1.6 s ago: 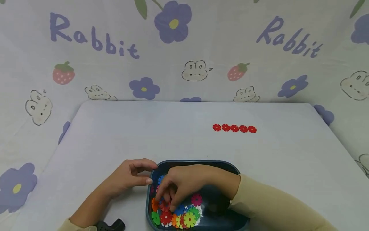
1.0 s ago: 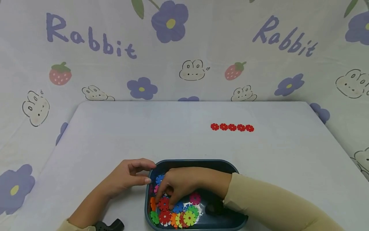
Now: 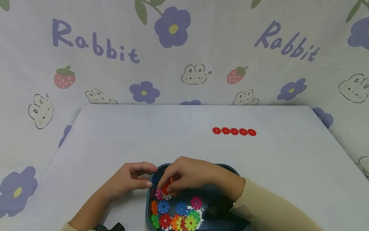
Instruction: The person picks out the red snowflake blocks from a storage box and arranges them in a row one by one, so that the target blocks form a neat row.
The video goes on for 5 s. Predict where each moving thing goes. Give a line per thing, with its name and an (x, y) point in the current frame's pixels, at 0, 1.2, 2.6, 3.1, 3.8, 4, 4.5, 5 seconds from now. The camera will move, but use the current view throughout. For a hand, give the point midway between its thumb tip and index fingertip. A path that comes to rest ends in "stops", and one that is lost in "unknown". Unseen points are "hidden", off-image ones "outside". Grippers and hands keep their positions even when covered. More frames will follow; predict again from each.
red snowflake block: (167, 188) (218, 123) (262, 131) stops
red snowflake block: (165, 221) (165, 221) (165, 221) (165, 221) (165, 221) (165, 221) (165, 221) (162, 213)
right hand: (168, 184) (217, 123) (255, 129) (255, 128) (194, 152) (173, 180) (172, 209) (168, 204)

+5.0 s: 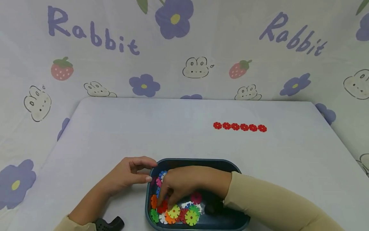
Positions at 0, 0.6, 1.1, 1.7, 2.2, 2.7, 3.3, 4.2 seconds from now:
red snowflake block: (162, 207) (160, 197) (160, 188) (176, 159) (254, 106) (277, 125) (271, 128) (271, 129)
right hand: (169, 199) (166, 188) (164, 184) (178, 156) (248, 107) (269, 122) (266, 125) (259, 103)

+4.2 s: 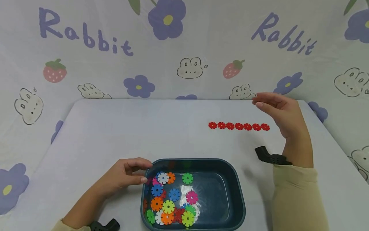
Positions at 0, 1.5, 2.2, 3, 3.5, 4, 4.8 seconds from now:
red snowflake block: (163, 194) (161, 195) (163, 187) (166, 154) (219, 113) (276, 113) (273, 126)
right hand: (252, 102) (166, 190) (171, 181) (168, 152) (218, 116) (269, 111) (268, 123)

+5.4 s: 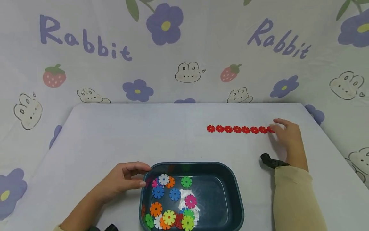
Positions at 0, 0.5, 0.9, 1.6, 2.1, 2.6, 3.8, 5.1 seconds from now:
red snowflake block: (178, 220) (178, 220) (178, 220) (174, 220) (162, 196) (161, 194) (183, 140) (281, 124)
right hand: (267, 119) (212, 129) (173, 203) (181, 211) (168, 193) (165, 189) (186, 138) (276, 122)

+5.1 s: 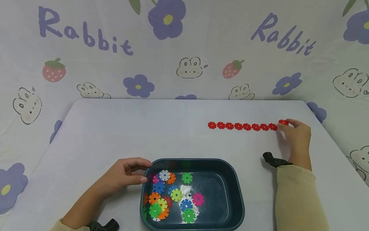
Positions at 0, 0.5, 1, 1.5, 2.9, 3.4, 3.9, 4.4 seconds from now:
red snowflake block: (168, 202) (168, 202) (168, 202) (168, 202) (166, 200) (163, 199) (159, 186) (179, 131)
right hand: (277, 120) (277, 123) (279, 123) (252, 102) (169, 197) (166, 195) (163, 181) (182, 131)

